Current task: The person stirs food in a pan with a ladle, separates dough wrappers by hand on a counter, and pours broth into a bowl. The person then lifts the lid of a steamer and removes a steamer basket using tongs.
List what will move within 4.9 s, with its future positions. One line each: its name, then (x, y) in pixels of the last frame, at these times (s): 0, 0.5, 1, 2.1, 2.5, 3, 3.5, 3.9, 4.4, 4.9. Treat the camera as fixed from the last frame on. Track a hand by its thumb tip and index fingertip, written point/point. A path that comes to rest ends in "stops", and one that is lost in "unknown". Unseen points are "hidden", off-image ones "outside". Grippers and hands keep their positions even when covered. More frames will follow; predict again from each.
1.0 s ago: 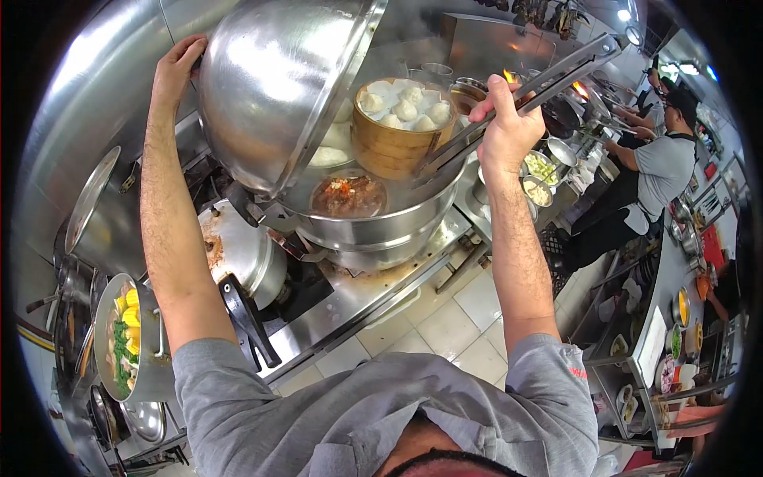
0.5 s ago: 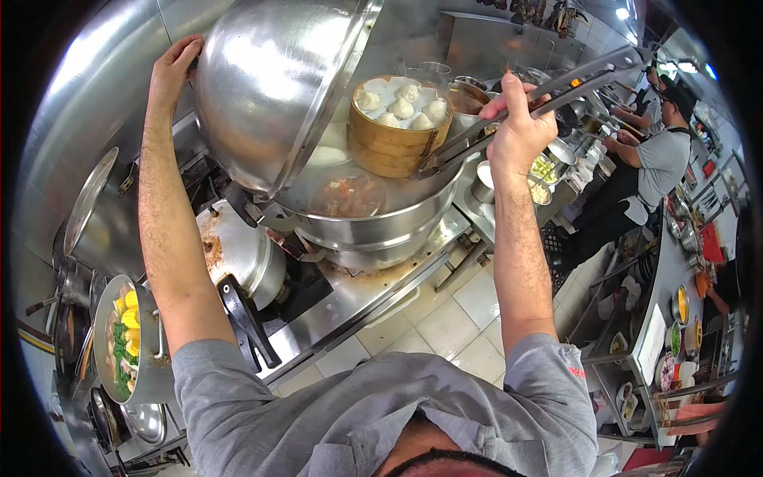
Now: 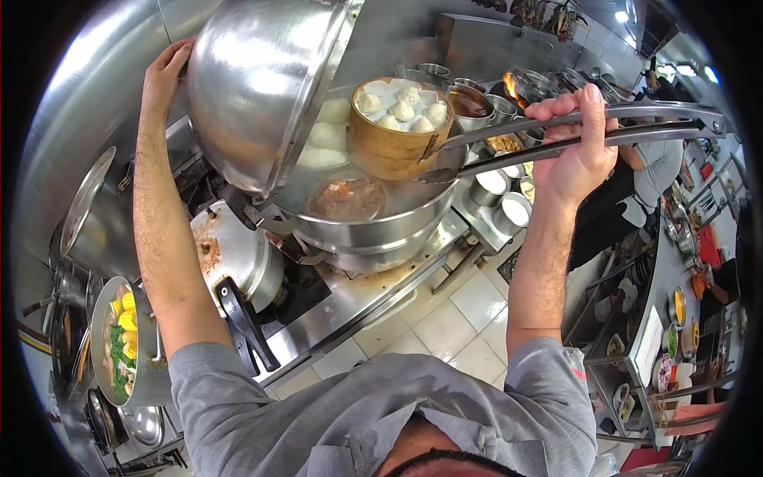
domed steel steamer lid: (269, 93) (270, 95) (266, 98) (273, 97) (279, 96) (285, 96) (276, 96) (288, 95) (280, 96) (274, 96)
long metal tongs: (578, 131) (492, 88) (459, 97) (422, 97) (463, 100) (445, 99) (448, 92) (445, 96) (428, 88) (437, 80)
bamboo steamer basket with dish of braised meat: (347, 199) (347, 199) (347, 199) (347, 199) (341, 199) (339, 194) (339, 193) (340, 192) (339, 192) (333, 178)
right hand: (585, 89)/(574, 92) (451, 77)/(452, 77) (416, 90)/(423, 95) (379, 88)/(391, 94) (407, 102)/(416, 111) (402, 80)/(412, 90) (415, 64)/(424, 75) (409, 66)/(418, 75) (399, 49)/(409, 60) (421, 12)/(428, 27)

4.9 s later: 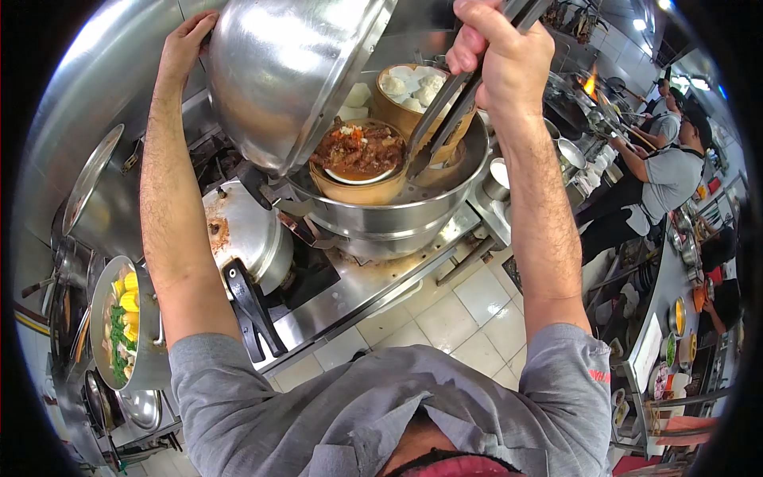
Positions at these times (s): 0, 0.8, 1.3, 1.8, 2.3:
domed steel steamer lid: (294, 75) (343, 76) (424, 164) outside hidden
long metal tongs: (479, 69) (682, 189) (697, 392) hidden hidden
bamboo steamer basket with dish of braised meat: (359, 160) (558, 281) (602, 390) outside hidden
left hand: (210, 17)/(217, 14) (263, 1)/outside (409, 46)/(406, 37) (553, 388)/(531, 400) outside

